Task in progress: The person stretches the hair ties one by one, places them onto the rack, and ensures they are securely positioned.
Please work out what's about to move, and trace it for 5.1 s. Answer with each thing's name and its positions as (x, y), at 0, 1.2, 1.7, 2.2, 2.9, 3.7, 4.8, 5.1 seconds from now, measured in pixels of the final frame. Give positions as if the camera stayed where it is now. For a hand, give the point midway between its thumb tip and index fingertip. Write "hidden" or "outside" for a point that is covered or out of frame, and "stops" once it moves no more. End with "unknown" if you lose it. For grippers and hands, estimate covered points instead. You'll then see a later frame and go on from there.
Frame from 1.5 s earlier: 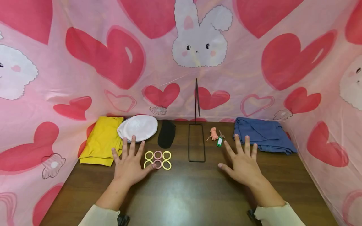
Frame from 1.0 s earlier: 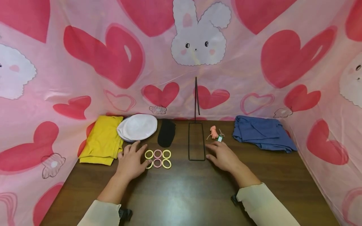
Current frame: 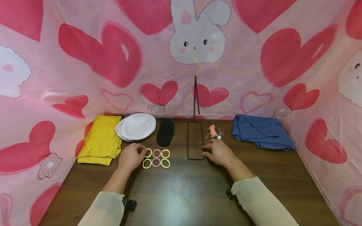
yellow hair tie: (148, 153) (181, 131) (197, 121) (199, 112) (197, 99) (196, 83) stops
left hand: (144, 151) (178, 128) (192, 119) (194, 111) (192, 100) (193, 86) (174, 115) (167, 123)

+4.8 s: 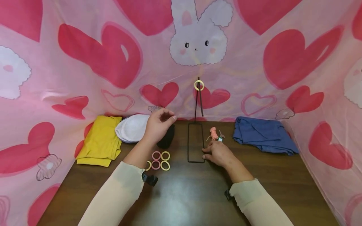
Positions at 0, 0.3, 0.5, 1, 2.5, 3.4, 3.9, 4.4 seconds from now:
pink hair tie: (157, 155) (157, 155) (157, 155) (157, 155) (161, 145) (182, 132) (192, 127) (200, 120)
left hand: (174, 116) (167, 125) (162, 132) (156, 149) (160, 144) (178, 132) (187, 127) (194, 120)

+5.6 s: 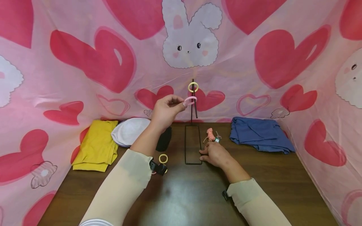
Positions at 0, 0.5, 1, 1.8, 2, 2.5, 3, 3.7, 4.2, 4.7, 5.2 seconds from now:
pink hair tie: (191, 100) (191, 92) (193, 90) stops
yellow hair tie: (163, 159) (163, 159) (163, 159) (163, 159) (163, 159) (163, 159) (163, 159) (164, 158) (165, 157) (170, 148) (176, 140)
left hand: (185, 103) (188, 95) (187, 95) (175, 120) (172, 128) (166, 147) (162, 157) (162, 159) (161, 157) (165, 149) (171, 141)

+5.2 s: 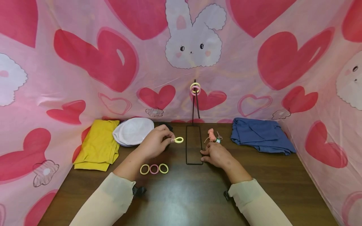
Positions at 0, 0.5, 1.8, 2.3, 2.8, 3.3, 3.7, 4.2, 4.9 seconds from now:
yellow hair tie: (178, 140) (186, 130) (196, 117) (194, 106) (193, 96) (194, 94) stops
left hand: (173, 141) (180, 132) (191, 117) (188, 105) (188, 96) (190, 93) (192, 90) (186, 99) (177, 126)

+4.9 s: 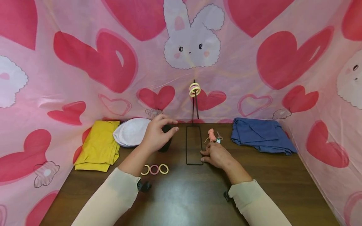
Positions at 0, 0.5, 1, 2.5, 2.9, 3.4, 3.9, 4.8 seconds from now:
yellow hair tie: (163, 169) (163, 169) (163, 169) (166, 165) (167, 157) (172, 145) (179, 132) (194, 119)
left hand: (177, 127) (168, 145) (166, 165) (165, 167) (165, 159) (169, 147) (176, 134) (189, 121)

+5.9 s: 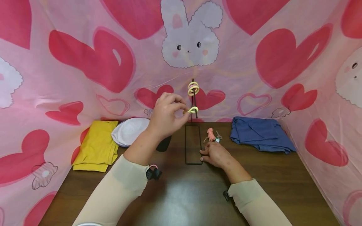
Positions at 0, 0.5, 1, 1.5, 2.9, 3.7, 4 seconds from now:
yellow hair tie: (193, 110) (192, 98) stops
left hand: (188, 111) (188, 99) (190, 93) (185, 96) (171, 146) (158, 165) (155, 170)

